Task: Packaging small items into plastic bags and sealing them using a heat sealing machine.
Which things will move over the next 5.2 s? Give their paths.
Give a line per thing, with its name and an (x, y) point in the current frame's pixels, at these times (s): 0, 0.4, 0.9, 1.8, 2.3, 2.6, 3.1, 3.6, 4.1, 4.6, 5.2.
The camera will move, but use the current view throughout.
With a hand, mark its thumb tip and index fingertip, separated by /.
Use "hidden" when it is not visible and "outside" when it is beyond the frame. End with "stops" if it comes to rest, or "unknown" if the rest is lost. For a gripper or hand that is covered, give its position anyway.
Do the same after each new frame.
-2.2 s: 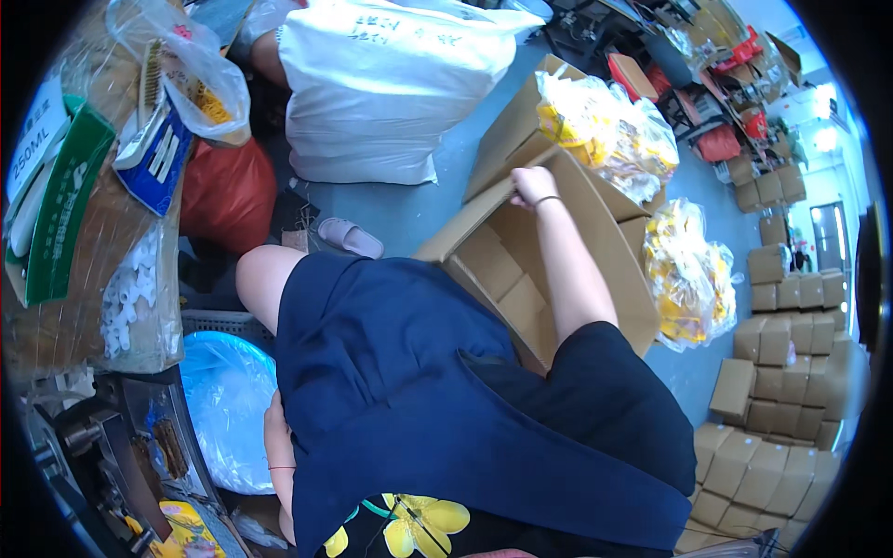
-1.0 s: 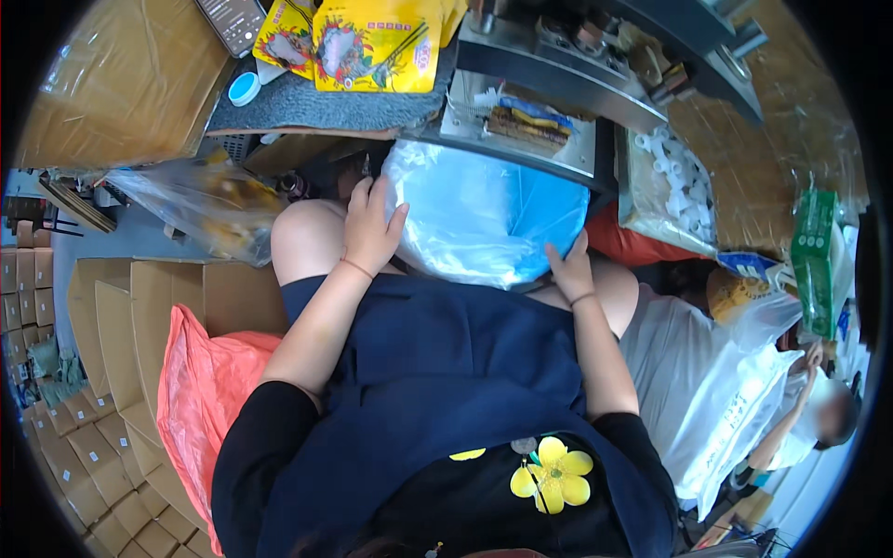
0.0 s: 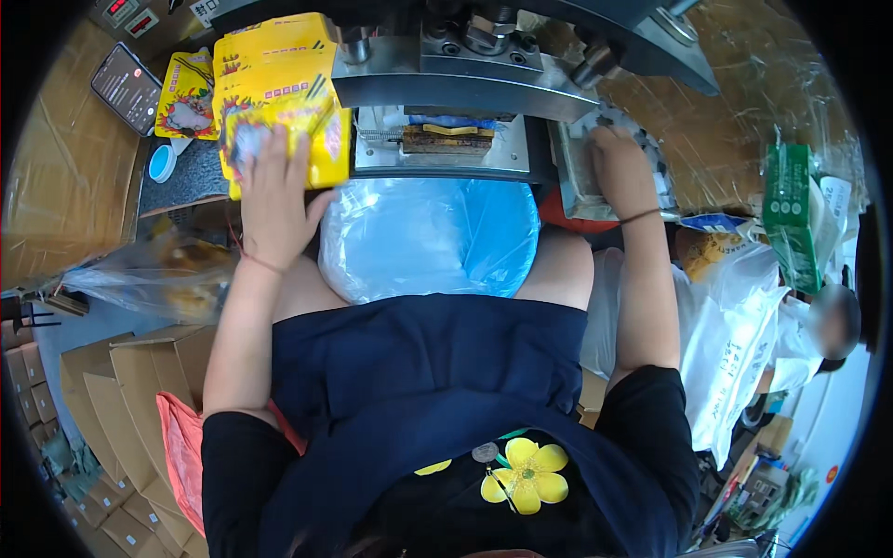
yellow printed pouch: (286, 146) (430, 211) (490, 264) (452, 205) hidden hidden hidden hidden hidden hidden hidden
yellow printed pouch: hidden (277, 128) (277, 128) (318, 165) (468, 260) (454, 216) (448, 205) stops
yellow printed pouch: hidden hidden hidden hidden (279, 134) (279, 134) (309, 180) (449, 232) (454, 223) (443, 203) (443, 203)
yellow printed pouch: hidden hidden hidden hidden hidden hidden (360, 179) (360, 179) (360, 179) (360, 179) (242, 183)
white plastic spout: hidden hidden hidden (589, 184) (494, 190) (458, 124) hidden hidden hidden hidden hidden
white plastic spout: hidden hidden hidden hidden hidden hidden (612, 160) (460, 174) (467, 134) (459, 150) (449, 170)
left hand: (308, 177)/(301, 136) (411, 237)/(403, 234) (471, 296)/(489, 279) (304, 199)/(296, 168) (457, 260)/(470, 249) (445, 227)/(459, 205) (297, 202)/(307, 162) (441, 251)/(446, 254) (454, 239)/(467, 213) (345, 255)/(323, 226) (236, 246)/(233, 225)
right hand: (599, 148)/(598, 136) (526, 197)/(517, 180) (566, 160)/(557, 143) (593, 175)/(585, 161) (496, 190)/(484, 184) (611, 163)/(620, 148) (618, 163)/(620, 151) (476, 174)/(478, 169) (597, 147)/(602, 128) (592, 154)/(594, 138) (607, 148)/(607, 130)

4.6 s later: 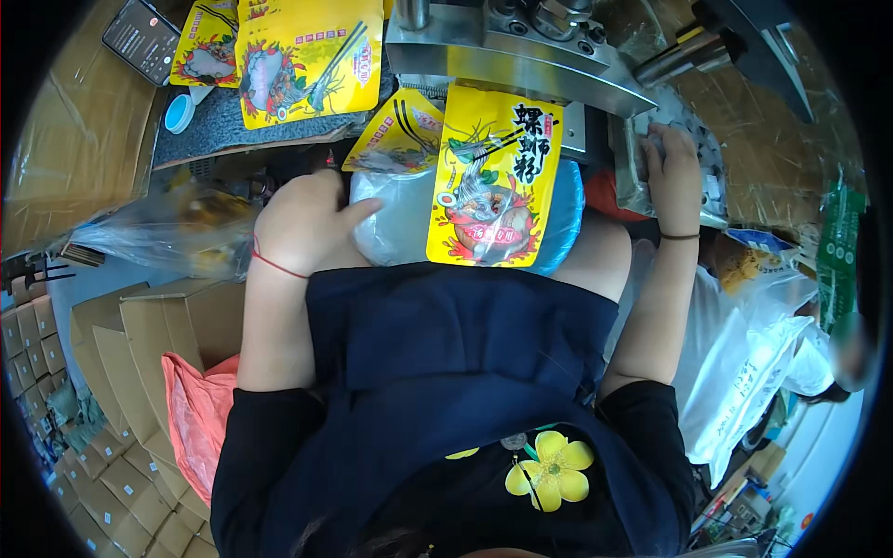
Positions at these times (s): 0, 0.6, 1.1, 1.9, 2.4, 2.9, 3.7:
yellow printed pouch: (399, 137) (265, 132) (469, 261) (508, 218) (500, 178) stops
yellow printed pouch: (310, 74) (310, 74) (310, 74) (310, 74) (307, 79) (476, 197) (520, 245)
white plastic spout: (519, 118) (506, 138) hidden hidden hidden hidden hidden
white plastic spout: hidden hidden (613, 196) (529, 124) (527, 111) (525, 98) hidden
white plastic spout: hidden hidden hidden hidden (675, 140) (551, 159) (555, 159)
left hand: (376, 216)/(354, 184) (255, 202)/(252, 179) (459, 274)/(458, 272) (503, 228)/(521, 205) (348, 112)/(328, 68) (464, 217)/(452, 209) (511, 266)/(529, 244)
right hand: (650, 143)/(653, 127) (666, 140)/(669, 122) (631, 182)/(623, 173) (651, 144)/(646, 113) (674, 146)/(683, 124) (562, 175)/(554, 148) (659, 154)/(669, 126)

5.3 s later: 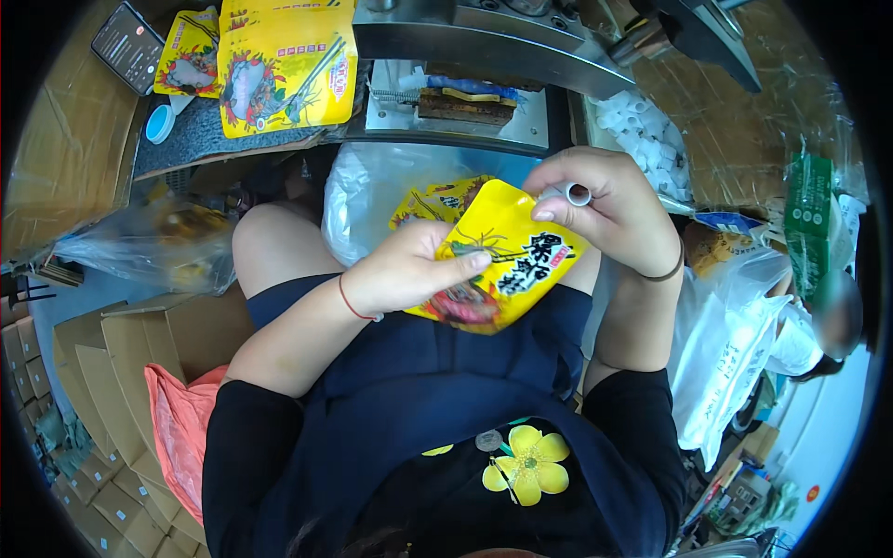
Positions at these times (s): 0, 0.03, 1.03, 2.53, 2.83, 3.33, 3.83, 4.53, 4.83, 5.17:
yellow printed pouch: (500, 258) (499, 261) (466, 177) hidden hidden hidden hidden hidden hidden hidden
yellow printed pouch: (286, 84) (286, 84) (341, 141) (461, 172) (461, 172) (461, 172) hidden hidden hidden hidden
yellow printed pouch: hidden hidden (292, 79) (315, 138) (414, 172) (494, 235) (462, 168) (480, 174) (480, 174) hidden
yellow printed pouch: hidden hidden hidden hidden (287, 85) (287, 85) (287, 85) (421, 176) (488, 244) (461, 174)
white plastic spout: hidden hidden hidden (634, 137) (576, 157) (541, 177) hidden hidden hidden hidden
white plastic spout: hidden hidden hidden hidden hidden hidden (612, 145) (531, 169) (536, 177) hidden
left hand: (485, 259)/(494, 251) (490, 266)/(502, 255) (328, 165)/(334, 153) (321, 161)/(318, 125) (406, 200)/(397, 192) (481, 243)/(492, 238) (462, 168)/(472, 155) (401, 202)/(398, 191) (480, 239)/(497, 238) (463, 183)/(479, 165)
right hand: (533, 208)/(534, 184) (536, 217)/(536, 190) (524, 186)/(521, 172) (638, 141)/(643, 123) (567, 163)/(572, 145) (545, 178)/(539, 169) (608, 142)/(608, 127) (545, 160)/(540, 147) (542, 170)/(534, 167) (610, 142)/(601, 117)

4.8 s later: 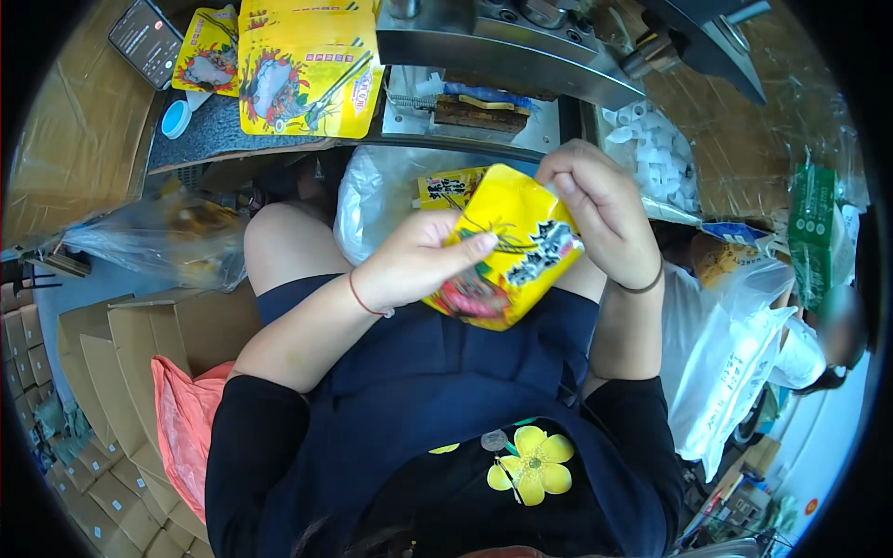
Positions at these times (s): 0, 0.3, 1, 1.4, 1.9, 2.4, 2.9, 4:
yellow printed pouch: (502, 248) (477, 179) (479, 179) (479, 179) hidden hidden hidden hidden
yellow printed pouch: (307, 91) (307, 91) (398, 165) (497, 246) (478, 180) (478, 180) (478, 180) hidden
yellow printed pouch: hidden hidden (310, 96) (310, 96) (310, 96) (413, 173) (487, 234) (501, 184)
white plastic spout: hidden hidden (517, 175) (544, 181) hidden hidden hidden hidden
white plastic spout: hidden hidden hidden hidden (620, 150) (571, 169) (534, 165) hidden
left hand: (493, 243)/(510, 242) (477, 188)/(493, 170) (387, 185)/(384, 176) (502, 246)/(515, 239) (436, 137)/(410, 102) (398, 190)/(404, 183) (487, 241)/(494, 239) (390, 108)/(338, 63)
right hand: (557, 178)/(548, 174) (621, 151)/(613, 126) (528, 172)/(522, 160) (547, 176)/(534, 172) (623, 157)/(623, 132) (565, 186)/(576, 146) (544, 166)/(543, 160) (631, 149)/(639, 129)

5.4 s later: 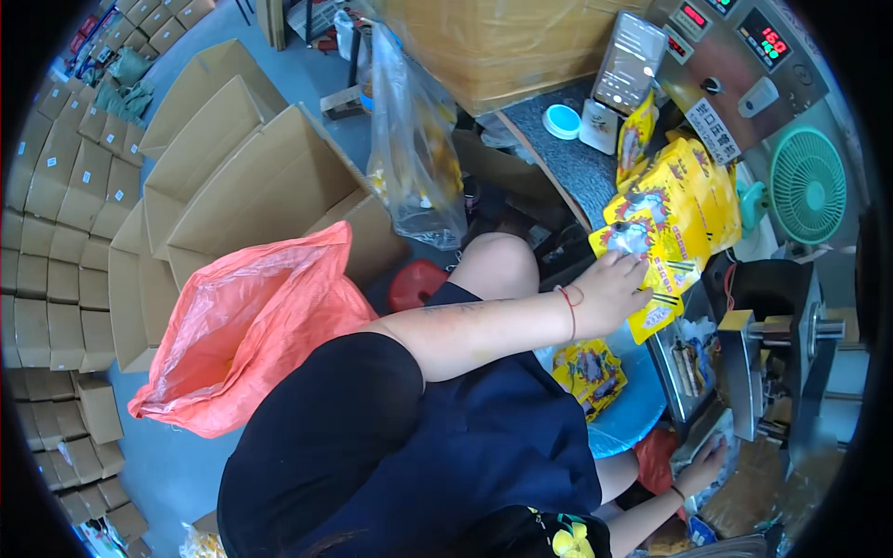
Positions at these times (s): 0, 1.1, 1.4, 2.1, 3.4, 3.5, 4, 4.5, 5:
yellow printed pouch: (649, 265) (642, 446) (673, 402) (672, 411) hidden hidden hidden hidden hidden
yellow printed pouch: hidden (675, 268) (675, 268) (655, 379) (661, 403) (661, 403) (661, 403) (661, 403) hidden
yellow printed pouch: hidden hidden hidden (648, 272) (650, 257) (649, 251) (646, 257) (643, 395) (641, 410)
white plastic spout: hidden hidden hidden hidden hidden hidden hidden (693, 400) (692, 378)
left hand: (628, 301)/(650, 290) (624, 444)/(629, 443) (660, 392)/(668, 390) (624, 374)/(621, 364) (650, 330)/(687, 287) (633, 301)/(661, 287) (621, 287)/(637, 288) (634, 402)/(629, 393) (642, 413)/(653, 410)
right hand: (714, 439)/(724, 437) (710, 439)/(708, 420) (699, 445)/(688, 435) (693, 420)/(694, 410) (701, 449)/(714, 437) (708, 442)/(719, 433) (708, 448)/(719, 443) (693, 411)/(699, 401) (702, 447)/(718, 438)

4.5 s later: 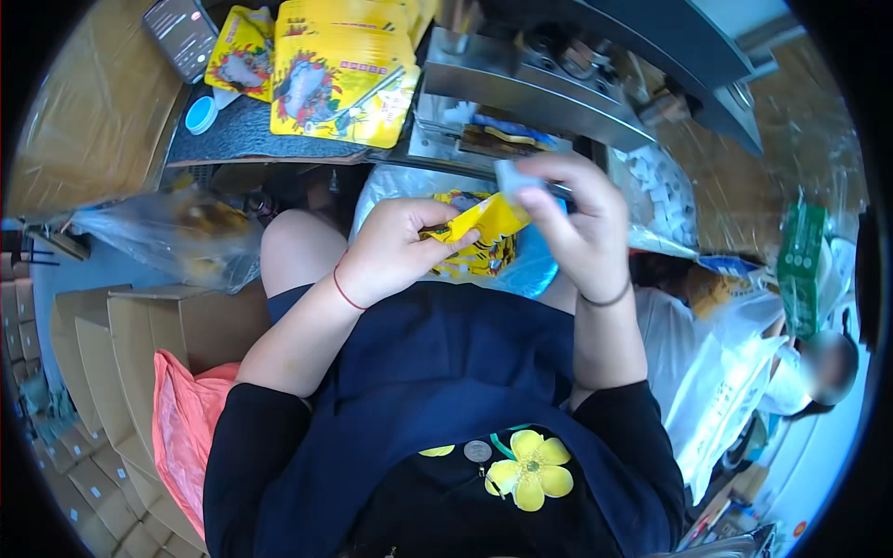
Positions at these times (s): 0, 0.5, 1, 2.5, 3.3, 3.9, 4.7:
yellow printed pouch: (479, 220) (498, 234) (493, 210) hidden hidden hidden hidden
yellow printed pouch: (342, 98) (342, 98) (344, 108) (493, 208) (493, 208) hidden hidden
yellow printed pouch: hidden hidden hidden (367, 159) (507, 254) (494, 213) (494, 213)
yellow printed pouch: hidden hidden hidden (349, 95) (349, 95) (363, 143) (509, 243)
white plastic spout: (516, 180) (519, 152) hidden hidden hidden hidden hidden
white plastic spout: hidden hidden hidden hidden hidden (654, 198) (535, 164)
left hand: (470, 238)/(465, 232) (496, 238)/(514, 220) (361, 142)/(355, 91) (358, 169)/(371, 146) (498, 270)/(514, 250) (359, 174)/(366, 129) (501, 257)/(516, 239)
right hand: (529, 190)/(528, 173) (635, 193)/(644, 170) (643, 187)/(648, 169) (638, 203)/(641, 191) (642, 193)/(658, 168) (654, 205)/(660, 194) (630, 177)/(637, 157)

